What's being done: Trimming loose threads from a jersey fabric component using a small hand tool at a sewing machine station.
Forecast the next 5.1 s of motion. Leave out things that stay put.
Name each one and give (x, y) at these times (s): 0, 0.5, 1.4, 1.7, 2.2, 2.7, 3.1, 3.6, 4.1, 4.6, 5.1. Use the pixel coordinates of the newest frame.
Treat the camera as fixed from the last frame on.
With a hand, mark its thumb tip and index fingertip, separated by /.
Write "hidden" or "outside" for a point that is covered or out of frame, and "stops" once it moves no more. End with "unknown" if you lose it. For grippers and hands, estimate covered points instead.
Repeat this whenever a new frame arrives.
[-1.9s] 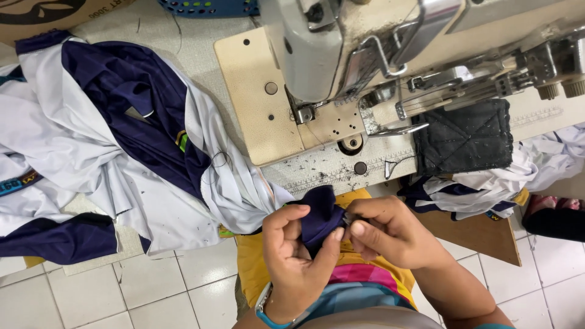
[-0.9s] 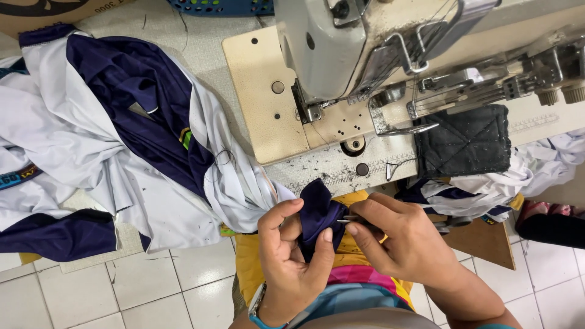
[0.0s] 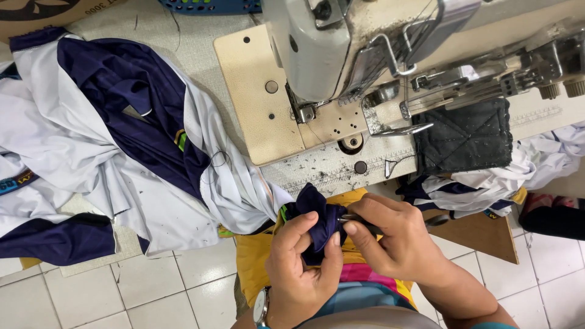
navy and white jersey with green-striped cuff: (316, 218) (320, 218) (324, 217) (323, 216) (327, 214) (326, 209) (326, 210) (326, 215) (322, 217) (325, 215) (329, 224)
black-handled scissors: (377, 224) (385, 218) (419, 196) (400, 213) (387, 224) (407, 216) (406, 217) (379, 215) (383, 223) (432, 202) (388, 198)
left hand: (334, 239)/(310, 216) (336, 234)/(304, 201) (341, 234)/(317, 194) (334, 233)/(311, 193) (319, 221)/(305, 194) (327, 224)/(310, 195) (328, 226)/(310, 197) (331, 236)/(312, 207) (322, 232)/(302, 199) (331, 231)/(313, 198) (315, 225)/(312, 199)
right hand: (348, 224)/(350, 220) (376, 217)/(366, 220) (355, 228)/(361, 224) (369, 233)/(361, 204) (394, 222)/(378, 230) (354, 214)/(359, 206) (352, 215)/(357, 207) (354, 215)/(356, 213) (359, 228)/(363, 223) (353, 229)/(367, 223) (367, 188)/(340, 176)

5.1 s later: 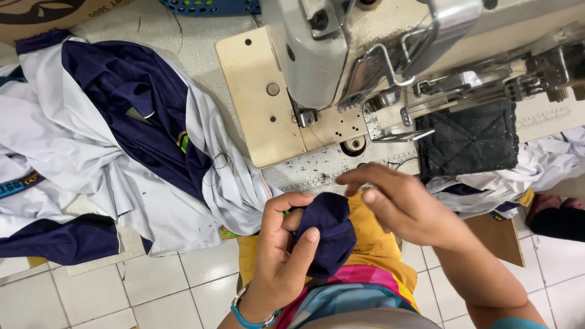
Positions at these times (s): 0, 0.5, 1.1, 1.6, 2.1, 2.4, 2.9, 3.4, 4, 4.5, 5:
navy and white jersey with green-striped cuff: (329, 228) (323, 234) (298, 253) (309, 233) (321, 229) (323, 225) (327, 226) (331, 227) (319, 223) stops
black-handled scissors: (388, 203) (392, 248) (360, 254) (377, 238) (392, 247) (391, 234) (402, 241) (395, 242) (403, 244) (408, 233) (401, 247)
left hand: (314, 230)/(312, 203) (280, 227)/(296, 215) (309, 253)/(278, 215) (317, 247)/(288, 216) (337, 245)/(304, 215) (340, 240)/(309, 212) (346, 240)/(315, 213) (348, 243)/(319, 213) (334, 239)/(312, 207) (333, 241)/(306, 212) (335, 243)/(308, 219)
right hand: (367, 192)/(341, 179) (370, 239)/(364, 236) (326, 250)/(331, 240) (349, 228)/(350, 234) (350, 239)/(352, 232) (370, 226)/(365, 231) (384, 223)/(376, 228) (372, 228)/(371, 232) (366, 234)/(364, 231) (418, 215)/(409, 221) (364, 239)/(356, 227)

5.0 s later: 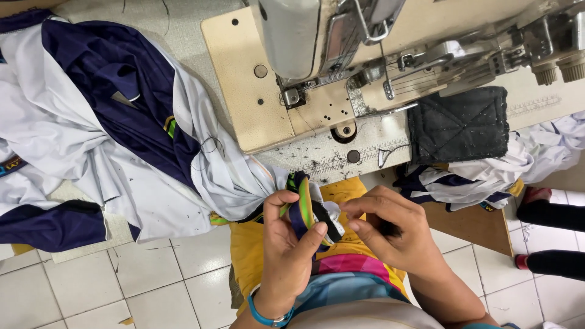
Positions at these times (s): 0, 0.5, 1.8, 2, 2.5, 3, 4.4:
black-handled scissors: (388, 228) (383, 229) (371, 220) (381, 225) (384, 209) (394, 214) (375, 210)
left hand: (323, 225)/(296, 202) (329, 227)/(300, 199) (313, 217)/(316, 205) (320, 218)/(314, 221) (324, 217)/(317, 218) (334, 220)/(318, 235) (336, 217)/(313, 235)
right hand: (351, 220)/(344, 209) (347, 236)/(348, 221) (340, 213)/(338, 211) (345, 215)/(347, 207) (389, 198)/(381, 202) (380, 201)/(377, 201) (355, 200)/(354, 203)

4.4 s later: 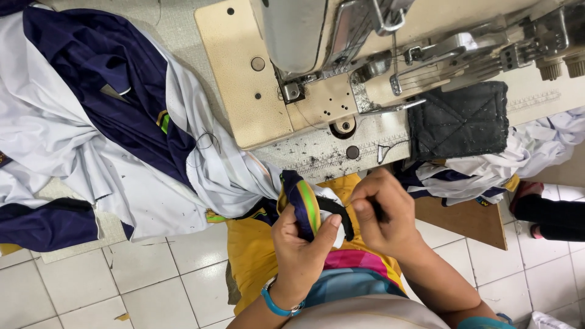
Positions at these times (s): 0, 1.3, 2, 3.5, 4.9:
black-handled scissors: (378, 210) (384, 226) (372, 220) (375, 218) (370, 225)
left hand: (337, 216)/(314, 234) (334, 215)/(324, 224) (338, 216)/(322, 232) (333, 221)/(331, 218) (314, 215)/(302, 243)
right hand: (358, 200)/(356, 202) (346, 213)/(348, 208) (353, 203)/(349, 208) (346, 210)/(350, 212) (331, 212)/(334, 204)

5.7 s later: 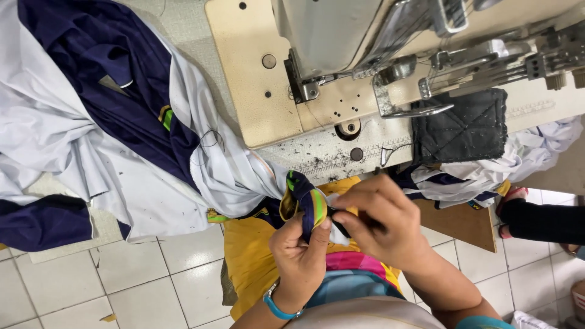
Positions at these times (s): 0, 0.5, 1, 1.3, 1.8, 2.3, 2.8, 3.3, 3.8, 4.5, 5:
navy and white jersey with green-striped cuff: (313, 207) (304, 195) (305, 194) (310, 194) (312, 195) (304, 190) (307, 195) (302, 192) (302, 195) (306, 199) (306, 198)
black-handled scissors: (371, 218) (394, 210) (392, 202) (387, 208) (389, 205) (400, 189) (376, 214) (382, 206) (382, 210) (391, 208) (395, 204)
left hand: (327, 221)/(322, 239) (313, 212)/(316, 185) (314, 209)/(324, 200) (318, 210)/(328, 206) (323, 212)/(333, 198) (312, 203)/(310, 177) (323, 209)/(319, 224) (317, 204)/(313, 185) (320, 208)/(312, 196) (326, 213)/(315, 193) (326, 213)/(315, 196)
right hand: (338, 214)/(336, 201) (424, 215)/(359, 186) (391, 204)/(375, 200) (348, 219)/(360, 204) (345, 213)/(349, 203) (377, 183)/(371, 190) (342, 207)/(342, 200) (388, 201)/(355, 210) (347, 214)/(349, 206) (346, 211)/(347, 202) (359, 206)/(358, 201)

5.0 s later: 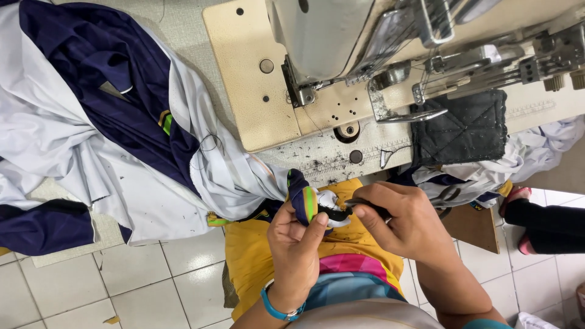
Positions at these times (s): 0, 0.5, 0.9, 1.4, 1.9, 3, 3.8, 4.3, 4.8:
navy and white jersey with green-striped cuff: (304, 201) (304, 202) (305, 206) (306, 208) (308, 209) (309, 206) (310, 206) (312, 207) (315, 207)
black-handled scissors: (393, 207) (406, 207) (407, 210) (402, 212) (401, 212) (393, 215) (398, 219) (382, 211) (392, 210)
left hand: (324, 215)/(314, 199) (325, 218)/(312, 199) (327, 218)/(315, 201) (329, 222)/(317, 205) (332, 225)/(318, 208) (329, 223)/(324, 215) (330, 223)/(319, 199) (332, 221)/(320, 200) (336, 221)/(327, 203)
right hand: (357, 209)/(357, 203) (349, 210)/(356, 203) (346, 215)/(354, 204) (345, 215)/(356, 205) (345, 218)/(354, 208) (378, 237)/(356, 198) (389, 213)/(370, 210) (355, 222)/(360, 209) (355, 217)/(356, 204)

